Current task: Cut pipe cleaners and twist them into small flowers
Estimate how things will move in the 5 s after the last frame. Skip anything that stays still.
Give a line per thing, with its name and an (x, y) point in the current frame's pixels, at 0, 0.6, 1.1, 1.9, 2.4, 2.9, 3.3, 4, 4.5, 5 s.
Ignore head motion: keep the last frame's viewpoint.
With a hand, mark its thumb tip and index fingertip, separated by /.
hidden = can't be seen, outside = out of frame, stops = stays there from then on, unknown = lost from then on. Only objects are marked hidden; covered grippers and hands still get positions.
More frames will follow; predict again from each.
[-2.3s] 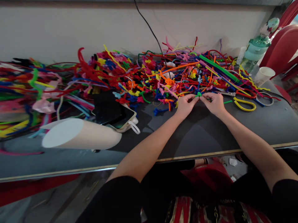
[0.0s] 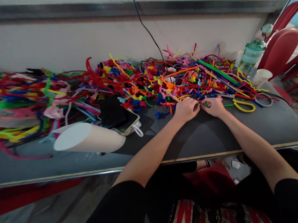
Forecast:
green pipe cleaner: (205, 104) (202, 102) (200, 105) (201, 103) (203, 103) (203, 100) (198, 99) (200, 99) (200, 100) (203, 108)
left hand: (198, 105)/(197, 106) (199, 100)/(198, 102) (200, 105)/(197, 106) (197, 101)/(198, 102) (198, 102)/(199, 102) (202, 103)/(201, 103) (201, 101)/(196, 100) (199, 102)/(201, 96) (198, 100)/(200, 98) (199, 105)/(202, 104)
right hand: (201, 106)/(200, 105) (200, 103)/(200, 104) (199, 106)/(199, 106) (200, 103)/(198, 103) (202, 104)/(199, 103) (206, 96)/(205, 96) (202, 101)/(198, 100) (201, 102)/(199, 104) (200, 102)/(200, 105) (203, 106)/(203, 108)

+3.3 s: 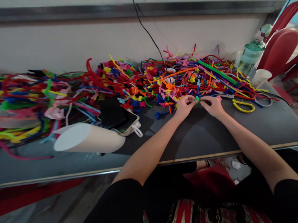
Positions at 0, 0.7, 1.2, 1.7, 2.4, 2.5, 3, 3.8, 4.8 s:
green pipe cleaner: (197, 99) (199, 100) (199, 101) (203, 108) (198, 101) (200, 100) (203, 103) (201, 102) (201, 99)
left hand: (200, 101)/(196, 100) (198, 102)/(200, 96) (197, 100)/(199, 98) (198, 105)/(201, 105) (195, 99)/(195, 106) (194, 99)/(195, 104) (197, 102)/(198, 101) (199, 98)/(199, 101) (197, 97)/(199, 96)
right hand: (201, 102)/(197, 101) (200, 102)/(198, 104) (200, 102)/(199, 105) (203, 107)/(202, 109) (200, 103)/(199, 104) (201, 102)/(200, 103) (201, 104)/(200, 103) (201, 102)/(200, 104) (206, 97)/(204, 94)

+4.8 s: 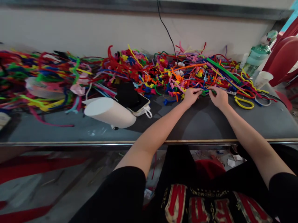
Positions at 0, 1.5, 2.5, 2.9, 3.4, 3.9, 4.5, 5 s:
left hand: (202, 91)/(203, 90) (203, 90)/(206, 88) (204, 94)/(203, 97) stops
right hand: (210, 91)/(208, 88) (205, 91)/(208, 94) (206, 96)/(205, 96) stops

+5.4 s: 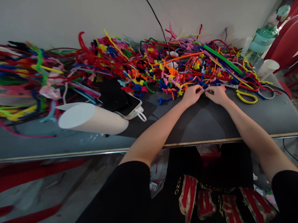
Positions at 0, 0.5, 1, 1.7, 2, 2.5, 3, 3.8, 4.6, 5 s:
right hand: (206, 92)/(203, 93) (205, 92)/(203, 93) (206, 92)/(204, 93) (206, 90)/(205, 93) (206, 89)/(205, 93) (206, 89)/(203, 90) (209, 83)/(209, 85) (208, 89)/(202, 87) (207, 89)/(206, 93) (207, 93)/(209, 96)

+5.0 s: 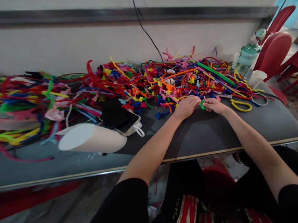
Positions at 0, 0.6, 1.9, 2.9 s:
white paper roll: (93, 139) (93, 139) (93, 139) (170, 112)
left hand: (198, 103)/(200, 103) (199, 103)/(201, 103) (197, 103)/(198, 105) (175, 123)/(168, 89)
right hand: (202, 105)/(205, 108) (201, 103)/(203, 106) (199, 105)/(199, 106) (202, 103)/(192, 96)

